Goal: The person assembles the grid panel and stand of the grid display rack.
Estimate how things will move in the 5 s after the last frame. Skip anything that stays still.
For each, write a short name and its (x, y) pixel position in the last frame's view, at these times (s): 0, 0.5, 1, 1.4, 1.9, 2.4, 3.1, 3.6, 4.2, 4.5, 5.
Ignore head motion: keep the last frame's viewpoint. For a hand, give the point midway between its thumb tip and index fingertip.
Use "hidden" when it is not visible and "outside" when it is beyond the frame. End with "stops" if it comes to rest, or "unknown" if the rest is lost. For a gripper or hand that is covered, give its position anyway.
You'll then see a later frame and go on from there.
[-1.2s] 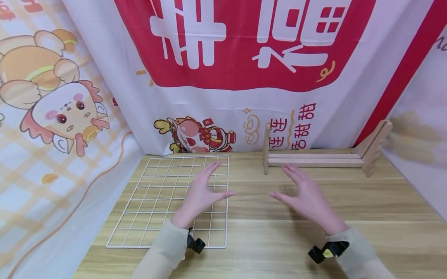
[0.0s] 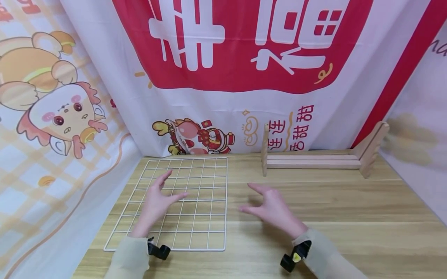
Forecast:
white wire grid panel: (178, 195) (178, 195) (178, 195) (177, 196) (180, 195) (192, 196) (204, 195) stops
left hand: (177, 180) (156, 181) (140, 185) (135, 190) (135, 192) (140, 191) (151, 191) (152, 195) (153, 194) (152, 194) (150, 191)
right hand: (240, 195) (230, 200) (222, 205) (220, 208) (221, 208) (236, 202) (250, 197) stops

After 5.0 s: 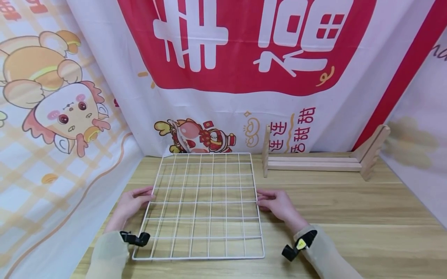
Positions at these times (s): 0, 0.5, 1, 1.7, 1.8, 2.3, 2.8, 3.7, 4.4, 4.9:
white wire grid panel: (204, 197) (203, 192) (201, 186) (199, 175) (199, 173) (194, 170) (192, 171) (192, 172) (192, 174) (188, 177)
left hand: (151, 191) (150, 186) (145, 179) (139, 167) (138, 166) (130, 162) (128, 164) (158, 159) (171, 153) (168, 154)
right hand: (254, 196) (253, 192) (253, 186) (255, 176) (255, 175) (253, 173) (251, 175) (251, 176) (251, 177) (248, 180)

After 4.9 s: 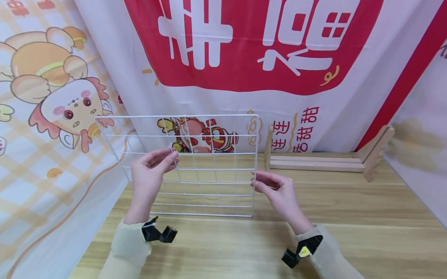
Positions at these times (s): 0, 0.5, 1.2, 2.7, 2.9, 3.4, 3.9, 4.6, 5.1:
right hand: (250, 178) (255, 180) (278, 186) (328, 189) (334, 188) (348, 184) (357, 177) (366, 168) (374, 155)

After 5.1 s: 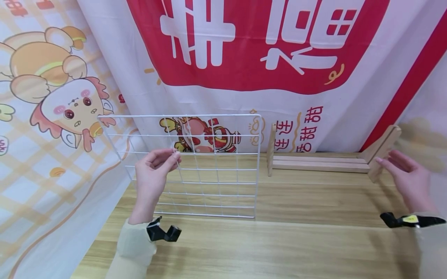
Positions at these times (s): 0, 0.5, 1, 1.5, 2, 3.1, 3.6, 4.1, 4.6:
wooden rack stand: (322, 163) (322, 163) (321, 163) (318, 164) (313, 166) (309, 170) (303, 172) (298, 174) (289, 177)
right hand: (380, 155) (384, 145) (383, 140) (380, 141) (375, 143) (367, 148) (362, 149) (356, 152) (347, 153)

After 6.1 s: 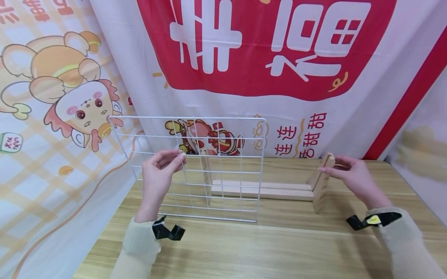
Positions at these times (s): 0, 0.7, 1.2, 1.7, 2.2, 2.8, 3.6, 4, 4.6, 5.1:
white wire grid panel: (198, 177) (198, 178) (198, 178) (199, 177) (212, 184) (231, 185) (239, 169) (244, 159) (246, 141) (247, 128)
wooden rack stand: (263, 190) (258, 191) (258, 191) (258, 191) (258, 191) (258, 191) (259, 195) stops
left hand: (178, 153) (179, 153) (178, 153) (179, 151) (198, 155) (220, 155) (226, 134) (233, 124) (234, 107) (234, 93)
right hand: (320, 163) (315, 163) (314, 168) (312, 170) (311, 169) (313, 170) (314, 174) stops

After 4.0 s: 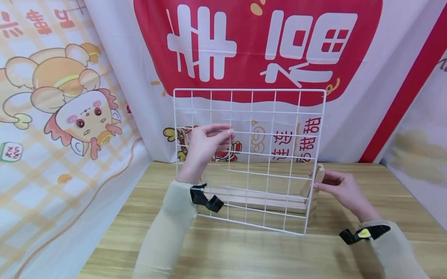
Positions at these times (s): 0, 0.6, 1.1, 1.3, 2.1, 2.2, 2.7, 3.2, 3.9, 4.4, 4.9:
white wire grid panel: (240, 163) (242, 146) (243, 133) (243, 131) (246, 119) (247, 115) (250, 102) (251, 98) (251, 99) (253, 103) (254, 104)
left hand: (228, 129) (229, 113) (230, 100) (230, 98) (232, 85) (233, 81) (235, 66) (235, 61) (236, 64) (239, 68) (241, 69)

